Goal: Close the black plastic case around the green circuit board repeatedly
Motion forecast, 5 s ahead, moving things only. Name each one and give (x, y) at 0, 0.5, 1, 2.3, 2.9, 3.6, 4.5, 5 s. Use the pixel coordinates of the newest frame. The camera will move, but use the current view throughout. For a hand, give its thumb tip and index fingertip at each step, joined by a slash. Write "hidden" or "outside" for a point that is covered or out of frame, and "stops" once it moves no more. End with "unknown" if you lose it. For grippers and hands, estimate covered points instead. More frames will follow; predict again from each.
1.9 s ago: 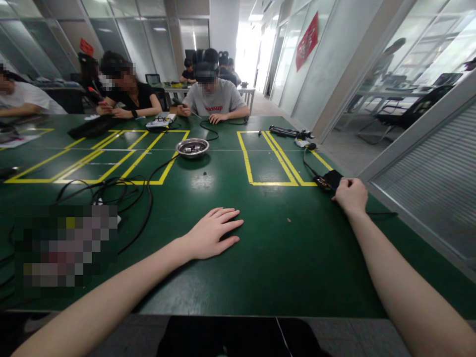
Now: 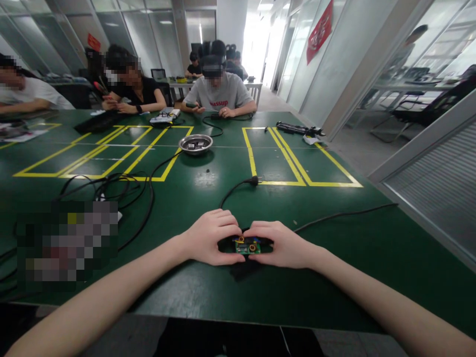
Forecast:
green circuit board with power cord: (247, 245) (249, 238) (246, 240) (245, 235) (240, 229) (240, 227) (240, 223) (240, 243)
black plastic case bottom half: (245, 270) (249, 274) (244, 267) (242, 249) stops
left hand: (246, 260)/(242, 237) (247, 272)/(245, 233) (240, 258)/(246, 226) (241, 243)/(246, 224) (242, 242)/(244, 220) (241, 238)/(245, 219) (222, 224)/(222, 224) (218, 240)/(215, 241)
right hand: (252, 254)/(242, 241) (252, 247)/(243, 234) (249, 247)/(242, 237) (262, 234)/(262, 231) (258, 226)/(261, 230) (257, 225)/(260, 228) (260, 222)/(260, 226) (259, 236)/(259, 240)

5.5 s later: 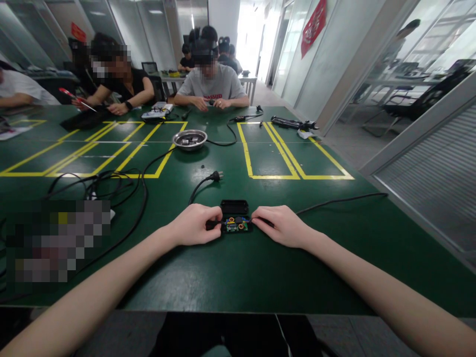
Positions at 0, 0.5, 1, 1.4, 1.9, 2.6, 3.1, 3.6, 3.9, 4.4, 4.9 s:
left hand: (217, 227)/(216, 228) (219, 225)/(217, 230) (219, 223)/(214, 229) (218, 221)/(213, 227) (219, 220)/(214, 226) (228, 233)/(227, 210) (227, 232)/(229, 210) (227, 231)/(232, 198) (227, 231)/(233, 200) (227, 231)/(233, 202) (227, 231)/(231, 208)
right hand: (253, 220)/(253, 225) (252, 219)/(255, 227) (249, 222)/(258, 229) (248, 216)/(253, 224) (248, 214)/(254, 222) (251, 210)/(241, 209) (250, 212)/(244, 214) (251, 212)/(248, 213) (252, 212)/(245, 208) (251, 213)/(243, 203) (253, 213)/(246, 209)

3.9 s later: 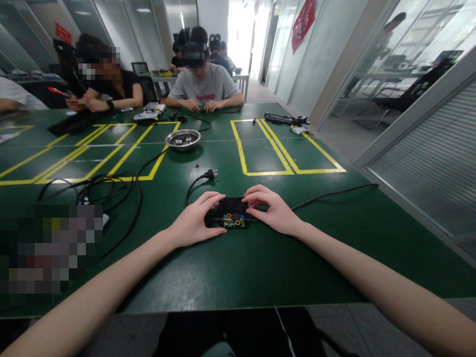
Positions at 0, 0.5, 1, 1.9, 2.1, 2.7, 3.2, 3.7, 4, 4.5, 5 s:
black plastic case top half: (233, 204) (233, 205) (233, 207) (233, 217) (234, 217) (236, 216) (235, 220) (236, 223) (237, 225) (235, 225) (237, 218)
left hand: (224, 230)/(228, 199) (224, 229)/(228, 200) (224, 230)/(227, 206) (224, 230)/(226, 219) (223, 230)/(225, 219) (225, 229)/(228, 218) (231, 229)/(234, 219) (235, 235)/(233, 225) (239, 238)/(235, 225) (239, 236)/(234, 221) (234, 233)/(229, 220)
right hand: (248, 210)/(241, 205) (247, 210)/(238, 201) (249, 210)/(241, 206) (247, 227)/(237, 219) (247, 227)/(237, 218) (247, 227)/(237, 217) (244, 225)/(239, 221) (241, 232)/(243, 224) (239, 236)/(242, 227) (243, 232)/(239, 221) (239, 230)/(236, 216)

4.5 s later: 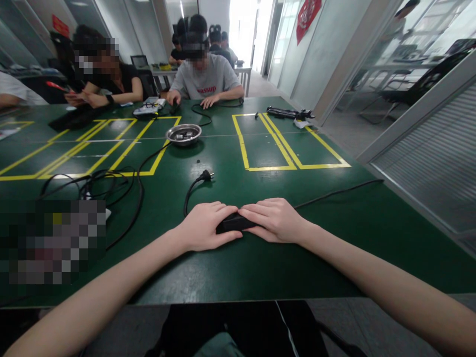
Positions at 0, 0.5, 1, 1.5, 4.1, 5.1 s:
black plastic case bottom half: (237, 227) (238, 221) (239, 220) (235, 222) hidden (320, 168)
left hand: (240, 231)/(236, 216) (235, 228)/(231, 215) (235, 224)/(231, 214) (237, 226)/(234, 213) (225, 213)/(234, 198) (226, 215)/(235, 201)
right hand: (245, 227)/(241, 216) (241, 225)/(237, 211) (240, 226)/(240, 214) (242, 224)/(232, 210) unknown

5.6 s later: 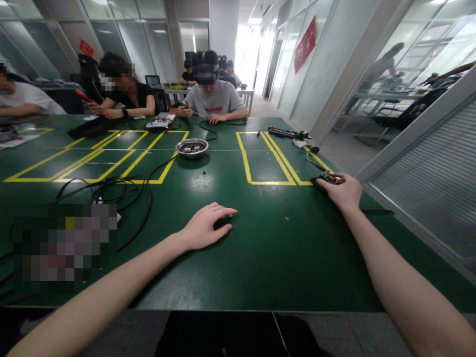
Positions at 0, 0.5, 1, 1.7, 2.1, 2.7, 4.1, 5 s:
green circuit board with power cord: (332, 178) (314, 182) (251, 246) (246, 233) (242, 230) (244, 229) (240, 225) (241, 223)
black plastic case bottom half: (320, 183) (305, 186) (251, 261) (246, 243) stops
left hand: (230, 226)/(238, 215) (230, 226)/(238, 216) (244, 260)/(240, 245) (236, 247)/(243, 227) (234, 241)/(239, 228) (235, 228)/(236, 226) (229, 226)/(231, 222) (232, 228)/(231, 220)
right hand: (319, 181)/(329, 177) (309, 186)/(311, 184) (251, 250)/(241, 244) (246, 236)/(243, 231) (249, 234)/(241, 235) (256, 227)/(255, 230) (250, 236)/(245, 220) (255, 223)/(250, 217)

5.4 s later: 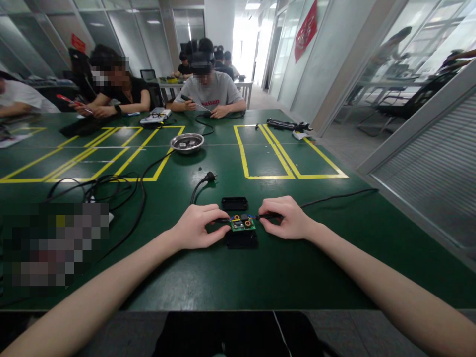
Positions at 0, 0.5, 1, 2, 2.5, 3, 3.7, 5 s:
green circuit board with power cord: (242, 223) (241, 239) (238, 226) stops
black plastic case bottom half: (242, 240) (242, 240) (239, 230) stops
left hand: (226, 226)/(228, 222) (222, 237)/(220, 241) (221, 227)/(223, 225) (222, 228)/(220, 234) (221, 224)/(220, 230) (224, 225)/(223, 229) (228, 227)/(220, 231) (229, 233)/(237, 202)
right hand: (261, 219)/(263, 223) (261, 233)/(262, 236) (257, 224)/(254, 225) (256, 229)/(257, 232) (254, 223)/(255, 228) (255, 223)/(255, 229) (251, 223)/(256, 230) (249, 212)/(245, 207)

